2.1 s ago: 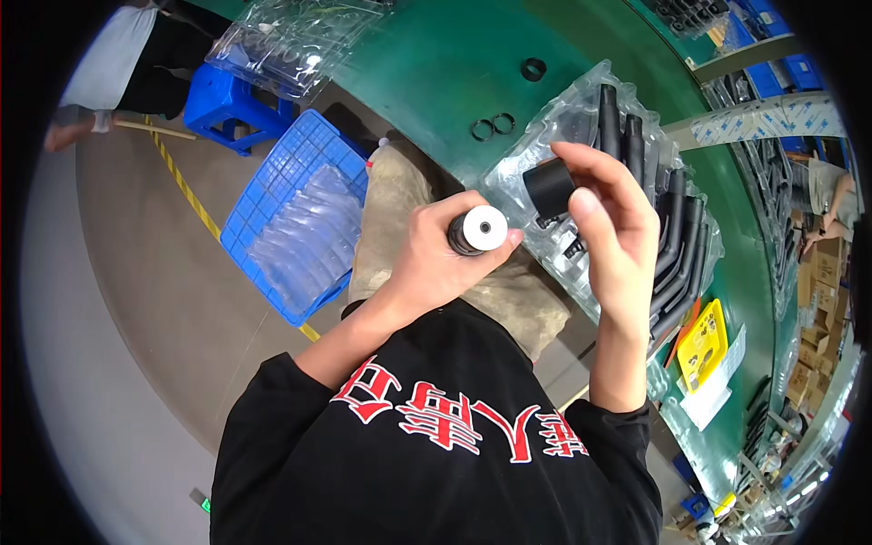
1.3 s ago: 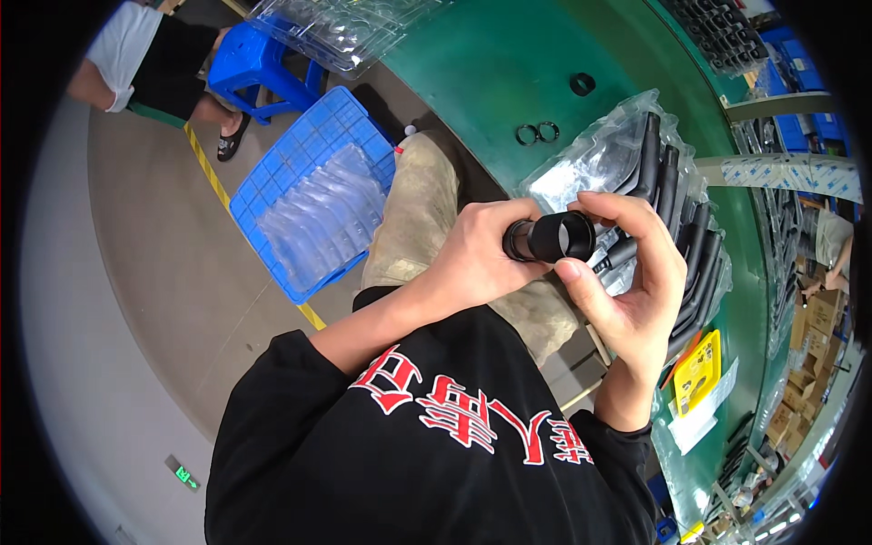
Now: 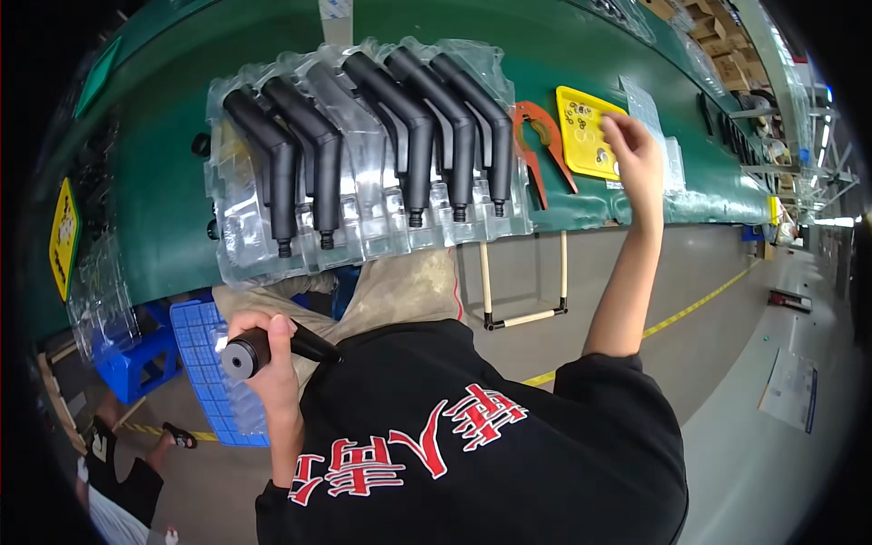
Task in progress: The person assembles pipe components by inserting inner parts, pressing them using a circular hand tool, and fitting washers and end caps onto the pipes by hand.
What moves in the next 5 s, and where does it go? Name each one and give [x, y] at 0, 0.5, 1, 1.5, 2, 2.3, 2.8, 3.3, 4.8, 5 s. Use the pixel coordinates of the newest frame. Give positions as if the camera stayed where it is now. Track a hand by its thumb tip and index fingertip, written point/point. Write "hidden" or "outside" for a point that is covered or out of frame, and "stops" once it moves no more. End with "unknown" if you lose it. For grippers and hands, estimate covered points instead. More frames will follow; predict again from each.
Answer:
black angled pipe: [289, 341] [314, 341] [319, 337] [293, 357] [227, 363] [221, 341] [255, 297] [269, 301] [311, 303] [303, 301]
black cylindrical sleeve: [251, 352] [275, 358] [285, 346] [292, 358] [226, 362] [219, 335] [255, 281] [271, 286] hidden hidden
black ring cap: [221, 206] [221, 206] [221, 206] [221, 206] [231, 183] [144, 246] [188, 302] [213, 337] [259, 338] [267, 323]
left hand: [281, 319]/[271, 328] [306, 323]/[294, 333] [314, 314]/[303, 323] [313, 322]/[302, 339] [233, 339]/[231, 357] [226, 318]/[224, 333] [274, 285]/[249, 289] [291, 293]/[266, 296] [331, 296]/[311, 277] [324, 296]/[306, 280]
right hand: [598, 129]/[599, 125] [610, 134]/[617, 137] [607, 118]/[617, 115] [223, 154]/[217, 144] [230, 164]/[223, 159] [172, 245]/[157, 227] [233, 313]/[191, 250] [259, 356]/[208, 295] [268, 347]/[232, 312] [287, 342]/[256, 315]

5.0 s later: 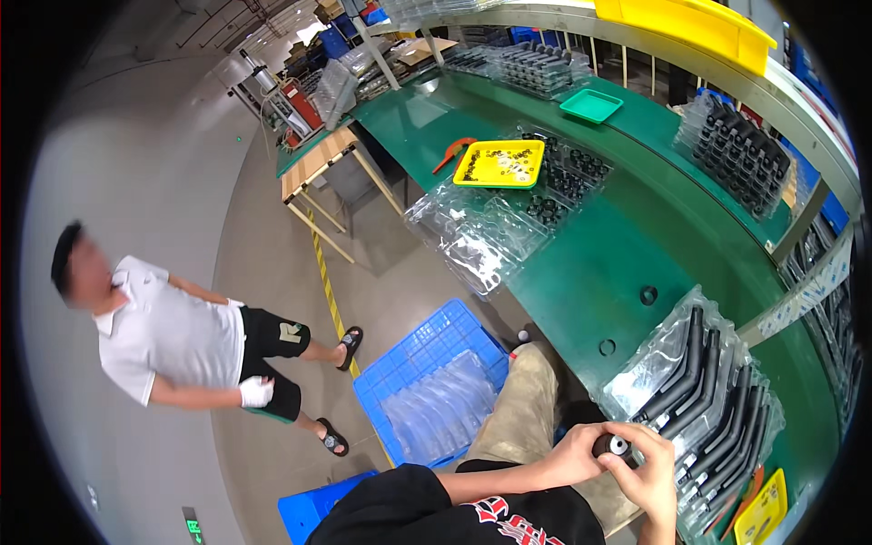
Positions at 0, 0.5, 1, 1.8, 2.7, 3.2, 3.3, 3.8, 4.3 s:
black angled pipe: [602, 447] [561, 452] [556, 474] [605, 495] [566, 516] [560, 510] [562, 504] [580, 451] [566, 464]
black cylindrical sleeve: hidden hidden hidden hidden hidden hidden hidden [587, 427] [568, 463]
black ring cap: [614, 446] [592, 436] [601, 455] [617, 494] [586, 515] [556, 507] [547, 500] [575, 406] [565, 455]
left hand: [615, 460]/[618, 442] [581, 460]/[591, 449] [562, 488]/[558, 489] [590, 509]/[594, 497] [551, 489]/[570, 464] [568, 505]/[583, 479] [579, 513]/[595, 488] [584, 476]/[594, 451] [576, 484]/[584, 463]
right hand: [602, 461]/[610, 433] [575, 436]/[578, 426] [567, 441]/[571, 456] [583, 533]/[578, 522] [580, 542]/[583, 536] [558, 540]/[566, 532] [553, 534]/[562, 529] [741, 510]/[742, 517] [706, 521]/[709, 527]

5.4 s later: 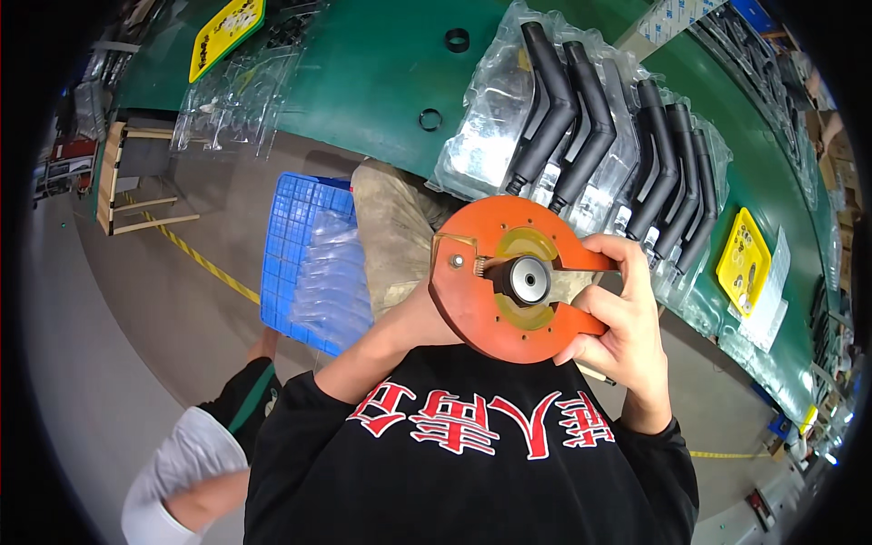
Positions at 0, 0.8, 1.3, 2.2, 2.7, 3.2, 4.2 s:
black angled pipe: [504, 279] [466, 354] [475, 344] [438, 280] [419, 340] [398, 267] [493, 332]
orange circular clamp tool: [515, 279] [581, 260] [568, 260] [464, 304] [440, 355] [409, 279] [482, 344]
left hand: [516, 322]/[528, 262] [533, 336]/[538, 320] [536, 334]/[534, 334] [478, 277]/[478, 228] [426, 333]/[445, 284] [433, 297]/[442, 249] [489, 355]/[505, 322]
right hand: [541, 367]/[575, 312] [543, 308]/[540, 260] [542, 299]/[542, 263] [505, 251]/[522, 238] [454, 284]/[467, 270] [458, 261]/[473, 255] [521, 300]/[522, 294]

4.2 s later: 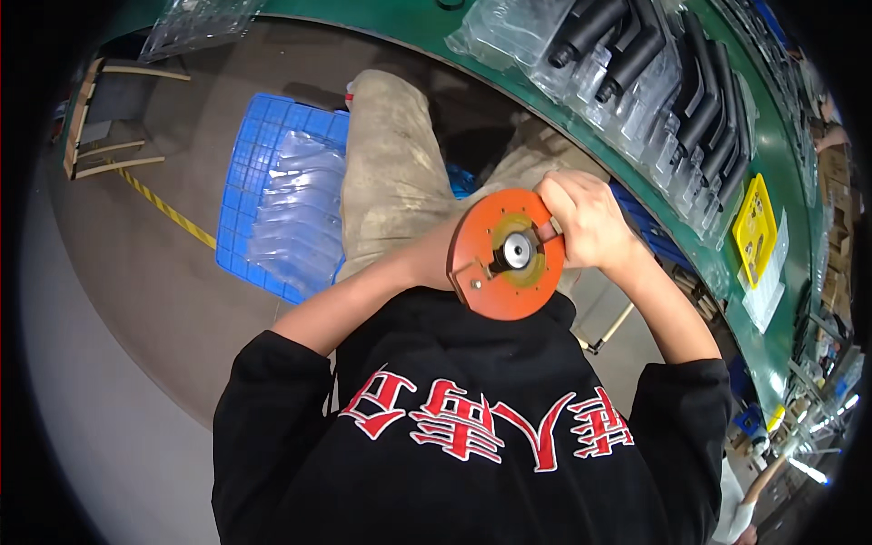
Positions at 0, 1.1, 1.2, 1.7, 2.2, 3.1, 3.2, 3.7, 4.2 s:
black angled pipe: [504, 256] [502, 256] [500, 256] [515, 321] [503, 291] [512, 286] [500, 293] [446, 213] [461, 234]
orange circular clamp tool: [508, 255] [594, 273] [586, 277] [528, 314] [502, 290] [530, 278] [521, 287] [731, 266] [734, 206]
left hand: [499, 287]/[519, 245] [555, 291]/[534, 279] [551, 296]/[531, 279] [490, 341]/[541, 320] [510, 306]/[554, 253] [495, 309]/[513, 256] [491, 291]/[509, 260] [484, 230]/[466, 223] [489, 224]/[468, 222]
right hand: [541, 219]/[546, 208] [568, 313]/[574, 298] [568, 304]/[576, 287] [536, 230]/[547, 216] [532, 234]/[547, 219] [552, 286]/[567, 269] [543, 285]/[558, 264] [696, 283]/[700, 284] [705, 243]/[729, 247]

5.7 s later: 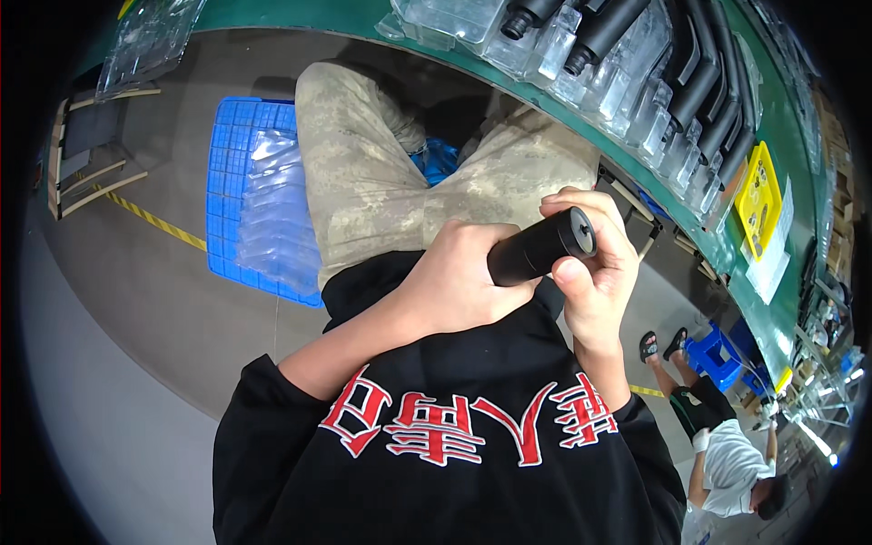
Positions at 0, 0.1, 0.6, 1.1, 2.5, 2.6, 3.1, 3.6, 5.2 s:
black angled pipe: [507, 264] [502, 261] [497, 267] [541, 266] outside outside [660, 21] stops
black angled pipe: [616, 20] [616, 20] [616, 20] [616, 20] [616, 20] [616, 20] outside outside [343, 228]
black cylindrical sleeve: [541, 247] [534, 241] [515, 249] [564, 248] hidden hidden hidden hidden hidden
black ring cap: [572, 233] [564, 229] [539, 235] [587, 235] hidden hidden hidden hidden hidden
left hand: [527, 281]/[508, 276] [524, 279]/[505, 275] [527, 288]/[509, 278] [546, 291]/[533, 277] [442, 188]/[467, 149] [440, 186]/[466, 148] [532, 134]/[547, 72] [556, 104]/[553, 29] [356, 190]/[340, 200]
right hand: [533, 268]/[545, 215] [530, 266]/[541, 212] [521, 276]/[527, 211] [555, 270]/[558, 207] [606, 35]/[666, 4] [605, 29]/outside outside outside outside

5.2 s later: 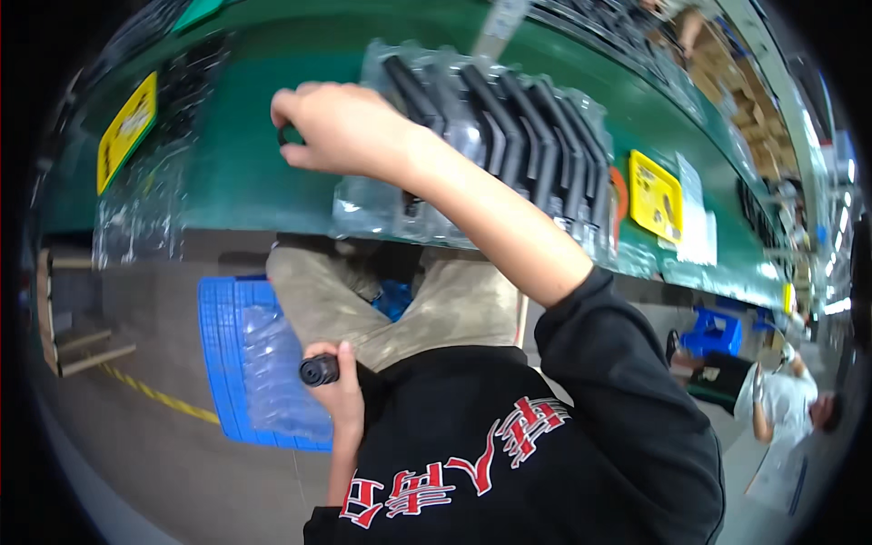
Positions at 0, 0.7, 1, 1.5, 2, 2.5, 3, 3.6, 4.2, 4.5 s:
black angled pipe: [347, 375] [443, 341] [454, 345] [480, 315] [495, 325] [477, 326] [457, 333] [468, 324] stops
black end cap: [290, 135] [625, 242] stops
small washer: hidden hidden [642, 182] [613, 223] [527, 328] [498, 316] hidden hidden hidden hidden
left hand: [348, 346]/[340, 355] [455, 318]/[444, 324] [467, 323]/[454, 326] [510, 309]/[494, 313] [510, 331]/[495, 326] [500, 333]/[481, 331] [481, 329]/[486, 316] [469, 311]/[481, 309] [475, 312]/[484, 320] [471, 309]/[480, 317]
right hand: [301, 147]/[301, 121] [640, 231]/[646, 227] [645, 184]/[645, 191] [681, 178]/[678, 182] [524, 332]/[528, 324] [495, 323]/[489, 311] [476, 328]/[468, 314] [522, 311]/[520, 283] [667, 204]/[668, 205] [661, 198]/[664, 199]

